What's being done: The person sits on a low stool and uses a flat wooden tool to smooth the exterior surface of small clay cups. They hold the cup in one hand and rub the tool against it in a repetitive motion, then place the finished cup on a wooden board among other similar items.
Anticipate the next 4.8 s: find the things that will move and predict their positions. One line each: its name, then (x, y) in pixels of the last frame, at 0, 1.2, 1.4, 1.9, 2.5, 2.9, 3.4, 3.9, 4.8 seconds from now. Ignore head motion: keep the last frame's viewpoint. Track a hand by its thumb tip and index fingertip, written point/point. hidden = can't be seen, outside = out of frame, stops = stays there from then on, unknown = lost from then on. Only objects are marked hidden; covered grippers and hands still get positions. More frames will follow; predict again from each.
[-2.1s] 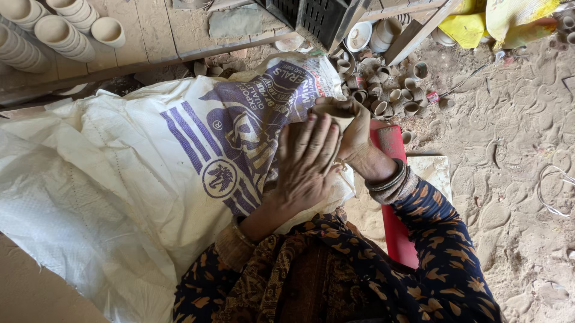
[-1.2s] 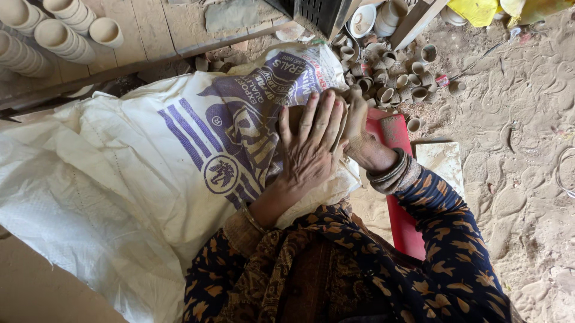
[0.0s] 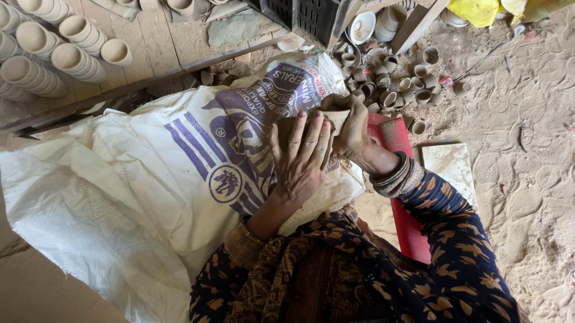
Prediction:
small clay cup: (335, 123) (329, 120) (331, 121) (330, 127) (314, 119) (306, 127) (307, 119) (311, 118) (302, 128)
flat tan smoothing tool: (295, 133) (292, 125) (296, 122) (288, 125) (284, 135) (284, 134) (286, 134) (297, 152) (254, 151)
left hand: (328, 142)/(328, 118) (327, 144)/(327, 120) (326, 149)/(329, 124) (314, 140)/(318, 122) (279, 145)/(276, 117) (294, 144)/(288, 116) (295, 143)/(284, 115) (293, 137)/(285, 115) (261, 145)/(246, 116)
right hand: (343, 97)/(329, 107) (328, 102)/(315, 108) (321, 111)/(315, 106) (333, 105)/(311, 115) (338, 87)/(306, 105) (317, 139)/(300, 119) (306, 141)/(300, 125) (306, 145)/(302, 131) (322, 139)/(307, 133)

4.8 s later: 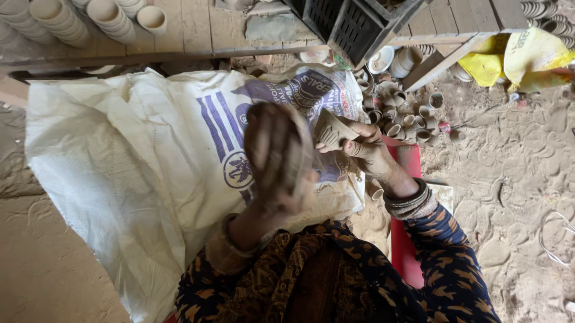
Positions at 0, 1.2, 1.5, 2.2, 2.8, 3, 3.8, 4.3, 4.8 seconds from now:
small clay cup: (333, 131) (337, 134) (338, 126) (342, 121) (336, 130) (338, 123) (334, 123) (339, 137) (333, 133)
flat tan smoothing tool: (295, 139) (316, 136) (319, 137) (327, 142) (315, 129) (323, 136) (320, 132) (291, 120) (321, 130)
left hand: (302, 134)/(296, 103) (320, 147)/(321, 119) (316, 146)/(313, 118) (326, 152)/(318, 121) (321, 143)/(310, 115) (317, 143)/(312, 118) (314, 138)/(305, 110) (293, 135)/(282, 102) (321, 137)/(320, 114)
right hand: (351, 144)/(337, 137) (357, 146)/(343, 128) (351, 150)/(345, 135) (331, 146)/(332, 134) (324, 153)/(325, 143) (324, 148)/(323, 140) (323, 143)/(320, 136) (368, 131)/(333, 125) (346, 147)/(335, 140)

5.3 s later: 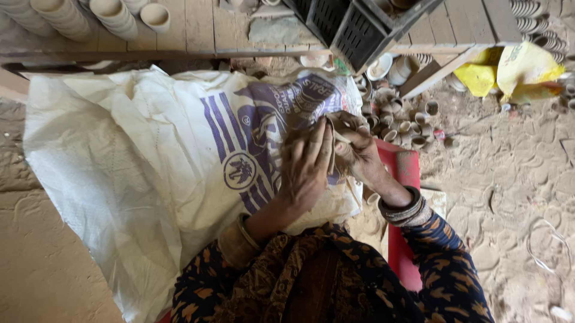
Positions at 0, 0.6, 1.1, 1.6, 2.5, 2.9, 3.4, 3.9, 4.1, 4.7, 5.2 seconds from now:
small clay cup: (339, 135) (320, 138) (327, 135) (330, 132) (334, 142) (334, 140) (322, 136) (327, 131) (333, 133) (333, 134) (320, 139)
flat tan smoothing tool: (330, 146) (296, 130) (309, 140) (300, 126) (323, 148) (323, 143) (296, 133) (305, 140) (303, 128) (321, 141) (298, 137)
left hand: (320, 138)/(316, 119) (299, 137)/(306, 127) (310, 143)/(305, 119) (335, 142)/(328, 119) (321, 136)/(316, 117) (317, 142)/(311, 126) (288, 131)/(302, 127) (309, 147)/(301, 124) (329, 148)/(324, 121) (321, 135)/(313, 117) (284, 129)/(301, 126)
right hand: (336, 149)/(325, 132) (334, 153)/(328, 138) (332, 149)/(326, 138) (326, 146)/(323, 141) (330, 143)/(324, 139) (339, 146)/(333, 149) (328, 153)/(322, 137) (330, 150)/(326, 138) (327, 148)/(322, 148) (331, 145)/(324, 138) (327, 155)/(321, 142)

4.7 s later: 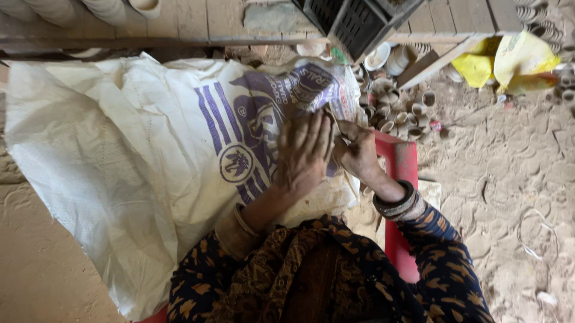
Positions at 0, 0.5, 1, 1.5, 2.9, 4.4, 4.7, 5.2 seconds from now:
small clay cup: (335, 128) (323, 133) (341, 111) (314, 135) (341, 150) (323, 168) (314, 170) (300, 172)
flat tan smoothing tool: (323, 135) (300, 131) (293, 124) (305, 141) (333, 129) hidden hidden hidden
left hand: (324, 128)/(316, 110) (286, 122)/(302, 120) (276, 119)/(293, 113) (287, 118)/(319, 108) (336, 133)/(330, 97) (355, 182)/(375, 168) (364, 185)/(384, 187) (357, 199)/(374, 188)
right hand: (334, 139)/(326, 132) (329, 149)/(323, 136) (358, 120)/(346, 107) (321, 159)/(322, 149) (340, 157)/(342, 131) (319, 163)/(302, 160) (314, 166)/(301, 167) (303, 163)/(297, 168)

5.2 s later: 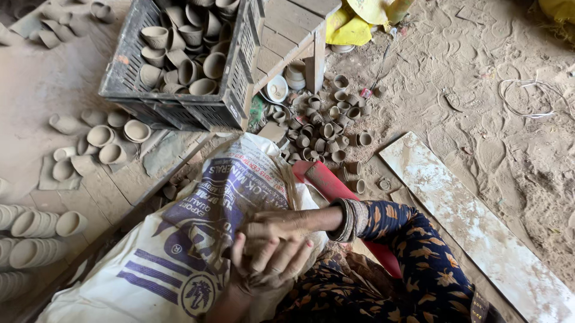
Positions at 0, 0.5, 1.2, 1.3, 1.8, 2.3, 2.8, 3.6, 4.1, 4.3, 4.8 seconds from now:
small clay cup: (256, 244) (244, 235) (249, 236) (252, 236) (252, 226) (260, 226) (268, 227) (270, 193) (241, 169) (227, 206) (243, 152)
flat tan smoothing tool: hidden (247, 253) (248, 247) (231, 236) (239, 229) (240, 229) (241, 229) (223, 222) (192, 225) (220, 212) (170, 234)
left hand: (286, 251)/(282, 240) (230, 222)/(230, 198) (235, 220)/(227, 199) (228, 228)/(223, 203) (219, 226)/(225, 196) (291, 255)/(282, 231) (240, 227)/(228, 200) (203, 198)/(212, 186) (171, 229)/(174, 200) (188, 221)/(193, 189) (168, 239)/(176, 201)
right hand: (249, 241)/(255, 241) (247, 236)/(243, 215) (241, 234)/(238, 220) (247, 240)/(249, 233) (246, 226)/(254, 219) (260, 239)/(263, 236) (256, 237)/(250, 224) (277, 213)/(258, 183) (246, 183)/(240, 161) (241, 214)/(218, 203) (244, 163)/(236, 140)

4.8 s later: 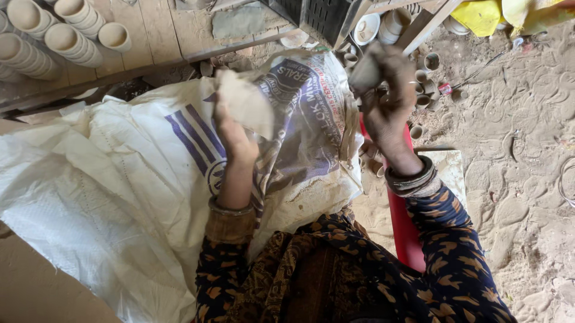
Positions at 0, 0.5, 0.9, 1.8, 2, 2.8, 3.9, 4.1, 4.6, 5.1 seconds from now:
small clay cup: (367, 72) (352, 117) (361, 118) (341, 105) (346, 113) (339, 116) (343, 111) (343, 117) (338, 117) (337, 114)
flat tan smoothing tool: (246, 105) (272, 117) (285, 117) (291, 112) (284, 113) (292, 106) (276, 132) (280, 119) (321, 150) (330, 141)
left hand: (246, 109)/(267, 76) (255, 101)/(266, 87) (274, 115)/(272, 103) (291, 120)/(290, 102) (290, 121)/(292, 104) (325, 136)/(330, 125) (279, 136)/(279, 117) (320, 133)/(322, 124) (331, 134)/(333, 128) (336, 130)/(331, 118)
right hand: (356, 84)/(372, 55) (365, 81)/(332, 99) (367, 82)/(338, 112) (367, 87)/(334, 92) (366, 79)/(336, 92) (345, 100)/(336, 99) (364, 78)/(330, 97) (351, 87)/(328, 101) (349, 104)/(328, 105) (342, 99)/(323, 104)

